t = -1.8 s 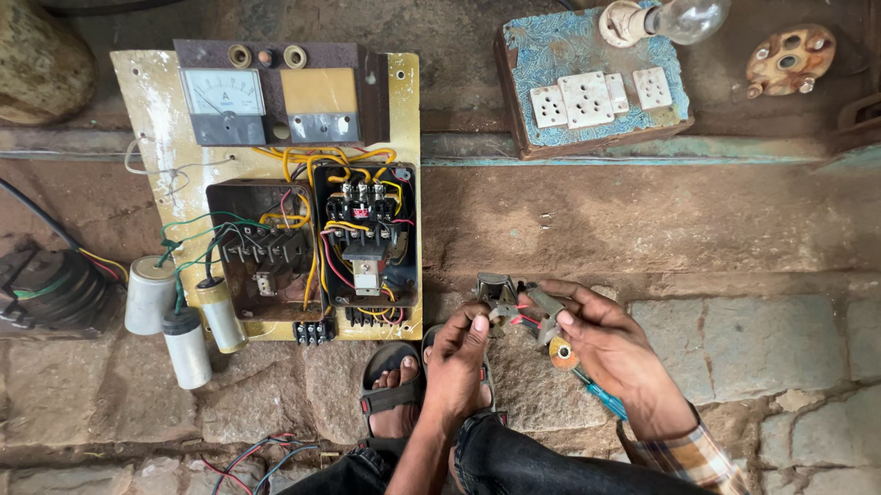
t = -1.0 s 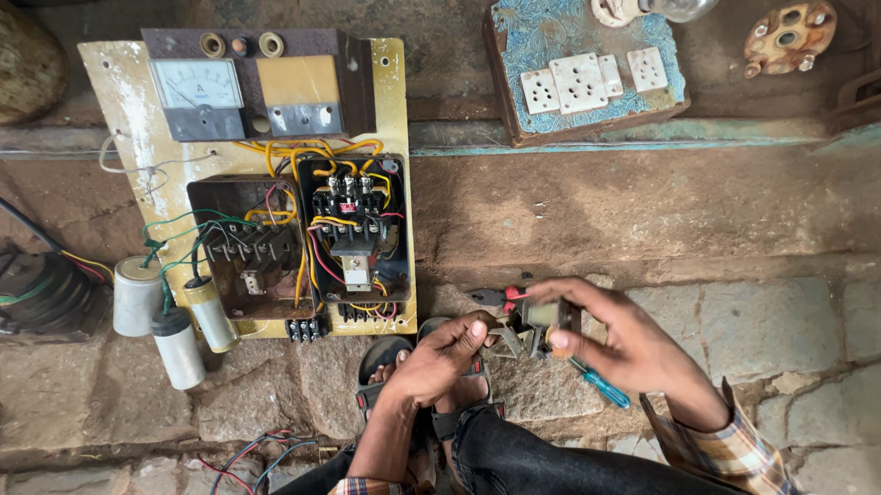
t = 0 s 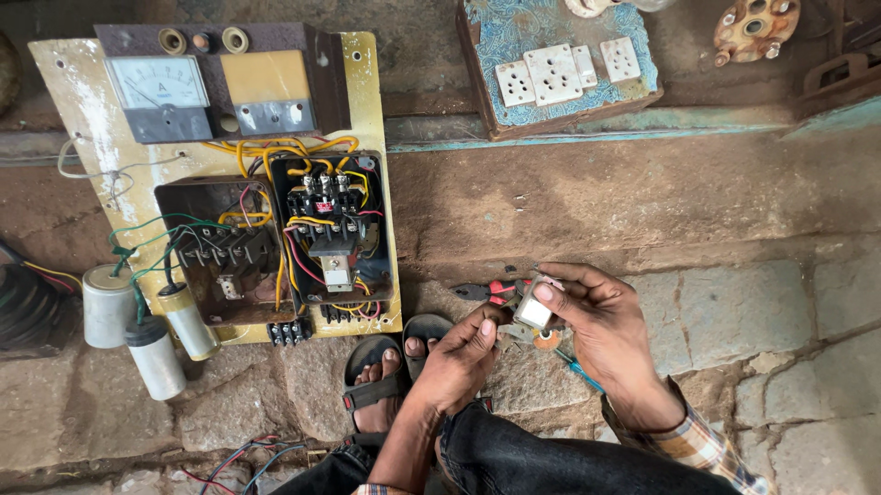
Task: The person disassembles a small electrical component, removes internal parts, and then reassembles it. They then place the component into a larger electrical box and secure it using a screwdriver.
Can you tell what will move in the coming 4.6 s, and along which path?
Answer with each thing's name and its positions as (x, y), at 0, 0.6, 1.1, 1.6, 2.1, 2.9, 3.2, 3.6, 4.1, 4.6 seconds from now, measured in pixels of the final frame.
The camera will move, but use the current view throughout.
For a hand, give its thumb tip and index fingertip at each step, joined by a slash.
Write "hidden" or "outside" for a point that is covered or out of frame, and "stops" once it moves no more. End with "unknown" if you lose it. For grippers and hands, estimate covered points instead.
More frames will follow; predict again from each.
grey metal contactor mechanism: (531, 311) (533, 295) (522, 291) (547, 284) (527, 300) (527, 305) (524, 304) (521, 305) (513, 309) (514, 327)
left hand: (488, 323)/(513, 313) (501, 322)/(508, 324) (511, 329)/(510, 320) (481, 312)/(492, 310) (492, 322)/(510, 325) (493, 318)/(507, 326) (485, 314)/(501, 322) (485, 310)/(500, 320) (482, 310)/(499, 312) (487, 326)/(505, 328)
right hand: (546, 293)/(542, 270) (556, 284)/(555, 263) (558, 285)/(555, 263) (573, 281)/(567, 248) (539, 291)/(529, 259) (536, 301)/(533, 263) (534, 303)/(534, 266) (531, 304)/(534, 268) (526, 309)/(516, 279) (533, 345)/(503, 300)

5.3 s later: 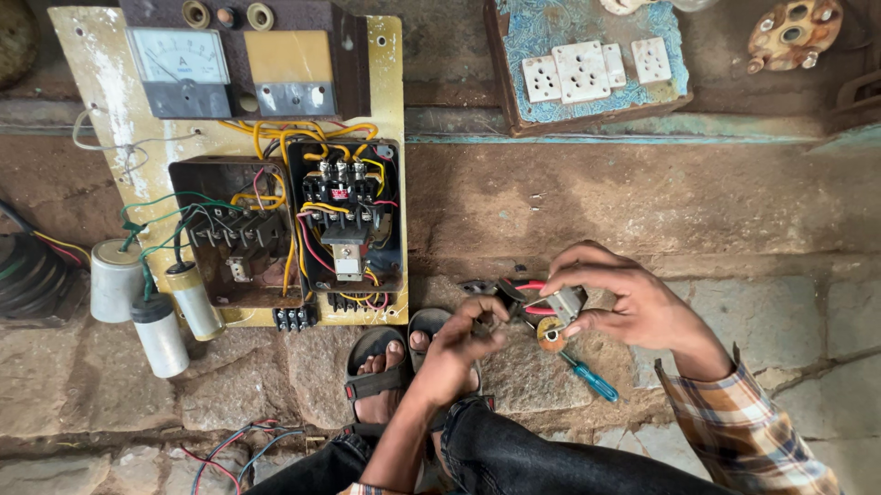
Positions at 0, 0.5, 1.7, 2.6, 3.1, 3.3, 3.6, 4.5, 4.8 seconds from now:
grey metal contactor mechanism: (557, 302) (501, 314) (503, 322) (484, 301) (498, 298) (502, 298) (511, 297) (521, 297) (523, 294)
left hand: (504, 338)/(506, 318) (494, 343)/(475, 286) (503, 356)/(485, 302) (480, 309)/(471, 276) (496, 319)/(478, 282) (492, 325)/(464, 288) (512, 322)/(479, 284) (522, 316)/(498, 285) (528, 312)/(493, 284)
right hand: (564, 333)/(540, 294) (516, 337)/(499, 291) (524, 340)/(502, 301) (499, 339)/(490, 267) (516, 333)/(515, 274) (529, 328)/(523, 271) (542, 323)/(524, 272) (542, 312)/(525, 263) (545, 313)/(523, 263)

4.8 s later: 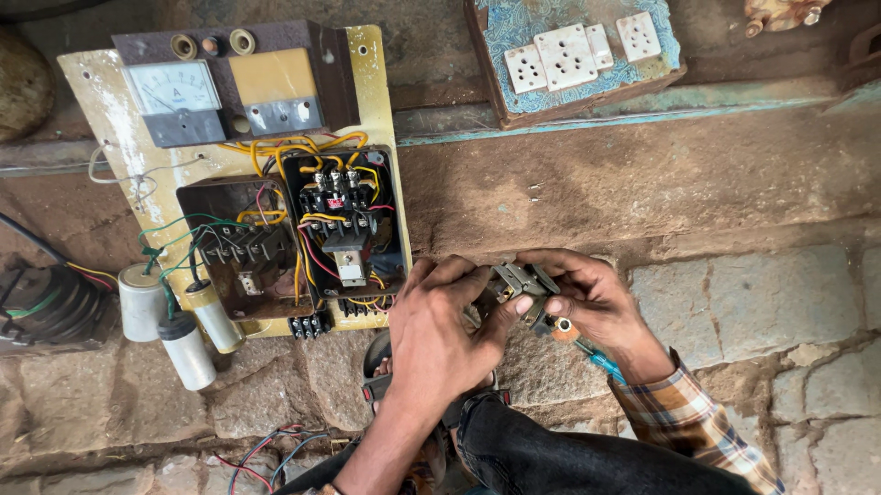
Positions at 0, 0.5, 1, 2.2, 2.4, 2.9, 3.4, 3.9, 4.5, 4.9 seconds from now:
grey metal contactor mechanism: (520, 290) (517, 293) (520, 289) (523, 294) (524, 295) (522, 296) (524, 299) (532, 296) (538, 295) (550, 294)
left hand: (522, 308)/(487, 281) (507, 321)/(493, 269) (487, 316)/(473, 275) (498, 332)/(489, 271) (494, 332)/(490, 270) (499, 333)/(488, 273) (511, 336)/(493, 279) (509, 327)/(493, 289) (507, 322)/(490, 298) (517, 323)/(497, 298)
right hand: (544, 308)/(522, 259) (544, 300)/(527, 258) (544, 298)/(533, 255) (544, 308)/(540, 265) (546, 312)/(543, 267) (545, 311)/(544, 268) (545, 315)/(545, 270) (567, 315)/(546, 258) (574, 307)/(552, 257) (587, 300)/(559, 253)

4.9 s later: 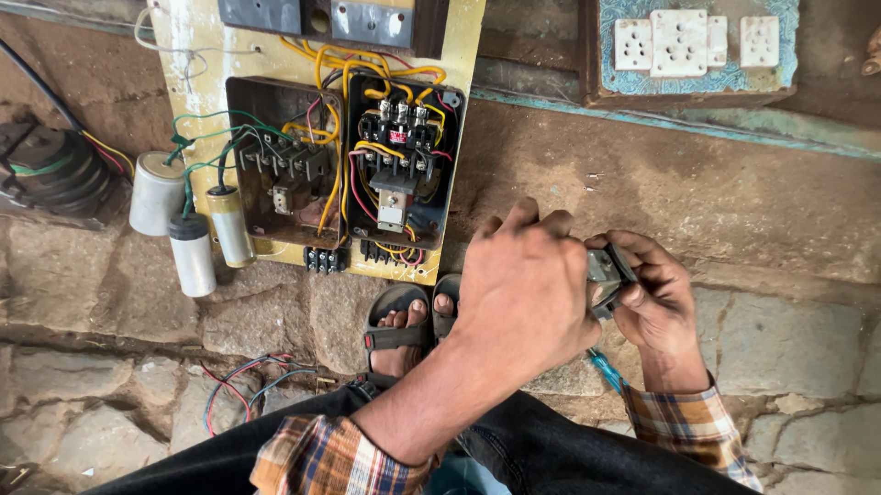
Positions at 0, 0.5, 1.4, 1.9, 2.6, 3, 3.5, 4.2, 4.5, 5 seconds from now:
grey metal contactor mechanism: (604, 275) (621, 271) (604, 273) (588, 287) (589, 296) (591, 298) (601, 285) (602, 289) (597, 289) (604, 294)
left hand: (570, 296)/(556, 266) (629, 289)/(570, 245) (582, 280)/(547, 253) (571, 327)/(558, 250) (563, 335)/(545, 273) (578, 343)/(554, 273) (508, 300)/(495, 247) (571, 326)/(568, 291) (587, 323)/(577, 287) (560, 286)/(572, 267)
right hand: (635, 290)/(614, 236) (636, 290)/(605, 244) (632, 284)/(613, 232) (604, 312)/(622, 247) (621, 314)/(631, 256) (631, 315)/(635, 251) (643, 298)/(648, 240) (647, 297)/(650, 242) (642, 297)/(647, 243) (644, 302)/(650, 252)

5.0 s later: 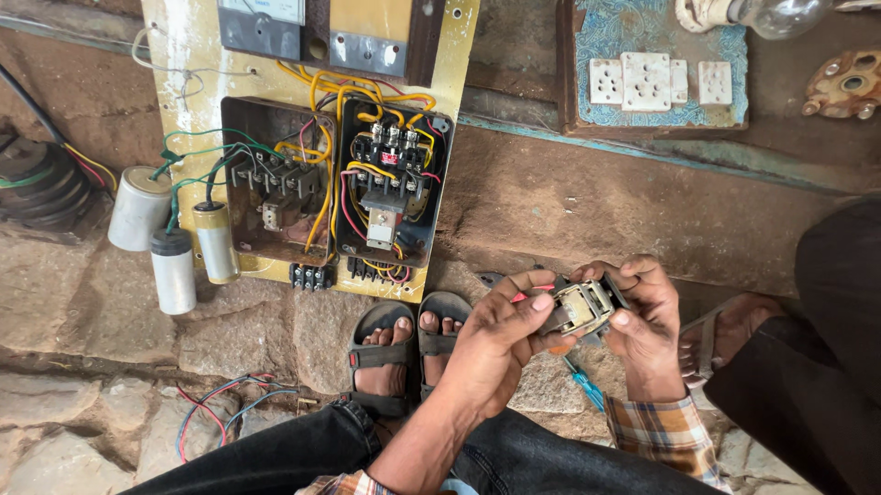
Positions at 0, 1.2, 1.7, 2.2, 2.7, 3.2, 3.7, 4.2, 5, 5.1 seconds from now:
grey metal contactor mechanism: (581, 307) (561, 314) (500, 322) (389, 294) (372, 325) (546, 349) (468, 348) (426, 332) outside outside
small metal pin: hidden hidden hidden hidden hidden hidden hidden hidden (610, 439) (588, 466)
left hand: (542, 297)/(551, 281) (550, 305)/(550, 291) (486, 314)/(492, 303) (378, 287)/(380, 274) (366, 312)/(364, 296) (549, 314)/(547, 280) (462, 322)/(458, 292) (400, 309)/(409, 294) outside/(464, 463) outside/(451, 466)
right hand: (616, 315)/(621, 269) (589, 318)/(598, 281) (531, 324)/(531, 276) (504, 318)/(508, 305) (512, 329)/(515, 316) (687, 431)/(685, 399) (522, 400)/(522, 392) (474, 315)/(480, 308) outside/(572, 463) outside

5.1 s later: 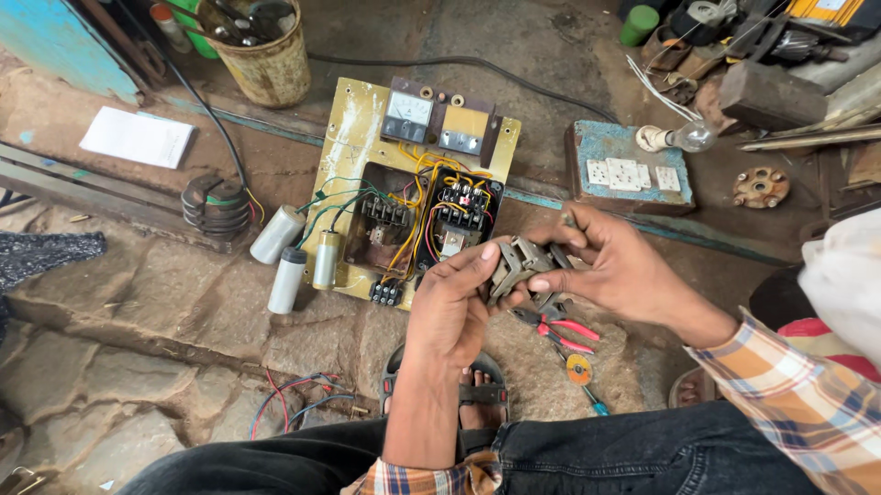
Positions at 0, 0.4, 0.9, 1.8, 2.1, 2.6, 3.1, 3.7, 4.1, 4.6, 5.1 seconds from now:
grey metal contactor mechanism: (524, 268) (520, 260) (519, 258) (522, 251) (520, 252) (519, 253) (520, 254) (517, 255) (522, 254) (526, 248) (542, 241)
small metal pin: (569, 220) (557, 220) (544, 224) (549, 234) (547, 243) (537, 244) (536, 247) (534, 249) (548, 238) (558, 226) (588, 203)
left hand: (487, 248)/(510, 242) (501, 271)/(498, 237) (521, 279)/(496, 239) (517, 270)/(498, 234) (516, 270)/(496, 236) (516, 275)/(501, 241) (513, 273)/(499, 241) (513, 274)/(496, 240) (521, 272)/(499, 233) (508, 271)/(485, 230) (510, 278)/(507, 251)
right hand: (538, 279)/(568, 248) (529, 281)/(538, 243) (530, 275)/(550, 244) (534, 275)/(529, 237) (535, 274)/(523, 239) (540, 271)/(525, 238) (543, 270)/(527, 237) (544, 269)/(524, 237) (539, 274)/(523, 235) (536, 274)/(533, 232) (556, 256)/(562, 221)

